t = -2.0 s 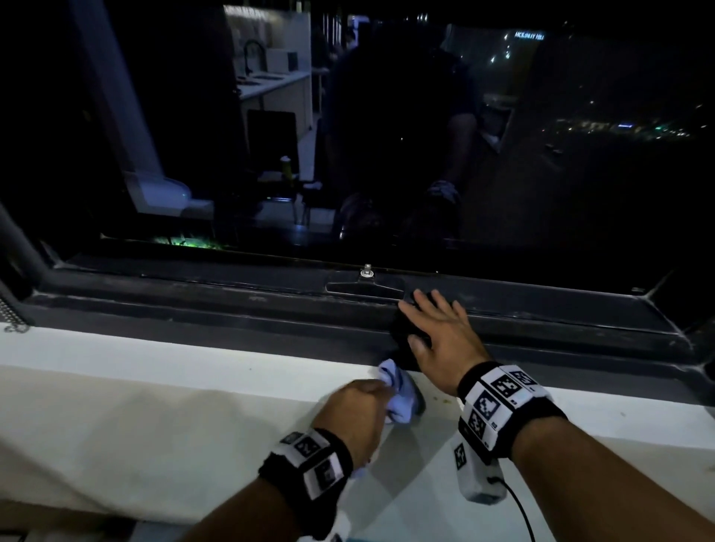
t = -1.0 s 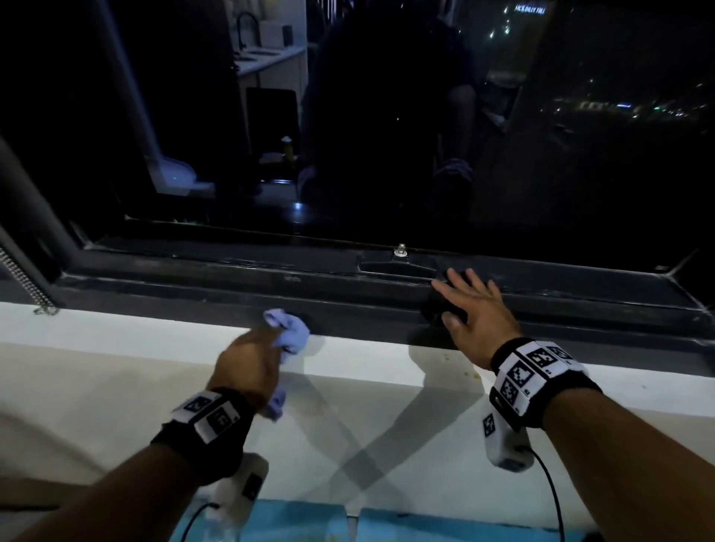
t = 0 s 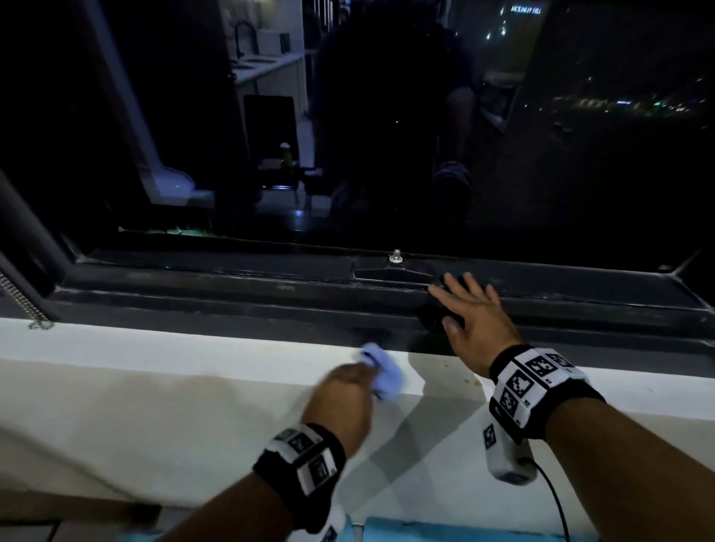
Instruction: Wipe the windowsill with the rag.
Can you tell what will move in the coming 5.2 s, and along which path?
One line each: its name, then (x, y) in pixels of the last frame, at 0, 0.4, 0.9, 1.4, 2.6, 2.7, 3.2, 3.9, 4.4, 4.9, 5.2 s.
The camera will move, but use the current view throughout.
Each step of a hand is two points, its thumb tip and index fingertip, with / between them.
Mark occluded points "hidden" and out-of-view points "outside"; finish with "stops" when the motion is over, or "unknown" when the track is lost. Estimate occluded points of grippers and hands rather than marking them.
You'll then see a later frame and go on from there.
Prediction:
light blue rag: (382, 372) (402, 358) (436, 368) (477, 375) (497, 406) (503, 409) (498, 372) (469, 375) (453, 377) (473, 410) (497, 405)
left hand: (364, 408)/(375, 396) (382, 384)/(390, 370) (419, 390)/(437, 389) (461, 383)/(469, 386) (492, 363)/(498, 375) (494, 367)/(503, 380) (439, 381)/(426, 366) (436, 381)/(426, 367) (434, 383)/(420, 376) stops
right hand: (446, 315)/(430, 276) (448, 315)/(430, 278) (456, 314)/(435, 278) (511, 319)/(491, 282) (507, 400)/(489, 383) (510, 392)/(493, 386) (525, 387)/(513, 356) (484, 383)/(466, 361) (464, 388)/(450, 375) (480, 413)/(455, 392) (500, 408)/(482, 386)

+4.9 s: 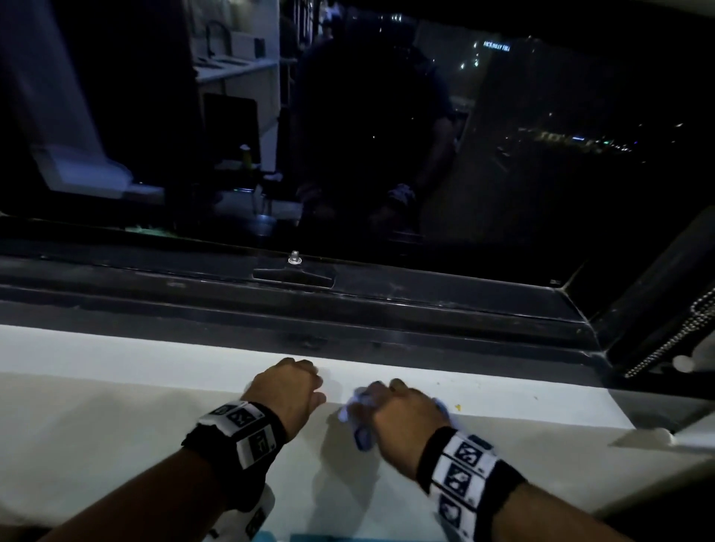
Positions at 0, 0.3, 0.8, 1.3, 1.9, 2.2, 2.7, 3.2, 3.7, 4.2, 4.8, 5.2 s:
light blue rag: (360, 416) (385, 410) (408, 395) (455, 389) (442, 407) (459, 391) (436, 411) (492, 435) (524, 408) (515, 403) (533, 397) (539, 408)
left hand: (326, 389)/(319, 380) (326, 389)/(318, 384) (325, 389)/(314, 382) (400, 404)/(394, 394) (386, 404)/(398, 394) (384, 405)/(397, 394) (384, 410)/(398, 396) (421, 405)/(422, 390) (445, 423)/(454, 404) (452, 423)/(461, 400) (456, 418)/(468, 392) (455, 418)/(468, 390)
right hand: (365, 418)/(347, 398) (386, 413)/(374, 392) (412, 407)/(394, 381) (464, 395)/(442, 371) (442, 416)/(429, 403) (459, 396)/(444, 377) (443, 420)/(427, 401) (482, 438)/(463, 420) (521, 417)/(504, 395) (513, 413)/(497, 391) (541, 403)/(521, 383) (545, 413)/(527, 395)

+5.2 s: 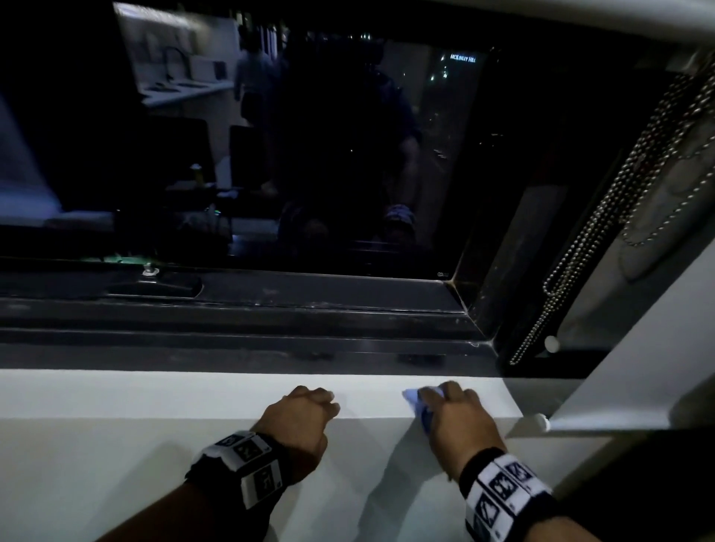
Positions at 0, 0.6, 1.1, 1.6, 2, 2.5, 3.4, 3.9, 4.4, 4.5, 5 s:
light blue rag: (421, 405) (427, 391) (429, 398) (381, 427) (315, 385) (295, 385) (265, 388) (217, 431) (246, 415) (246, 413) (272, 430)
left hand: (321, 423)/(345, 392) (323, 428)/(344, 394) (269, 409)/(264, 384) (232, 421)/(242, 393) (224, 428)/(240, 389) (191, 418)/(205, 395) (185, 422)/(207, 393) stops
right hand: (424, 409)/(413, 392) (435, 386)/(424, 374) (434, 406)/(419, 389) (387, 421)/(382, 428) (318, 378)/(326, 371) (288, 393)/(286, 379) (259, 393)/(259, 376) (208, 434)/(199, 416) (240, 410)/(241, 394) (228, 421)/(238, 401) (267, 442)/(260, 428)

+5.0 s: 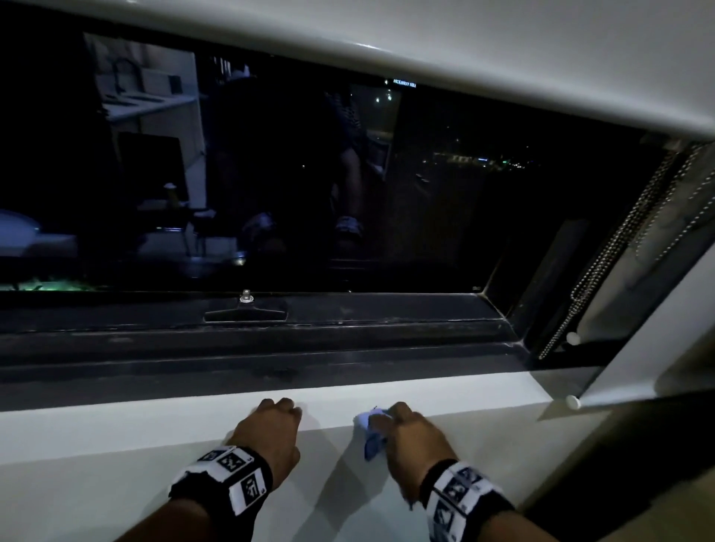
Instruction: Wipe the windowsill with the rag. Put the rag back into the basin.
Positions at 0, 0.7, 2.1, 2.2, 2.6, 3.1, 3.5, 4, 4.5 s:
light blue rag: (373, 431) (401, 434) (62, 541) outside outside outside hidden hidden hidden
left hand: (292, 432)/(301, 402) (402, 414)/(393, 382) outside/(43, 514) outside/(28, 517) outside unknown
right hand: (373, 442)/(360, 431) (410, 433)/(395, 415) (91, 530)/(85, 498) (81, 533)/(70, 510) outside outside unknown

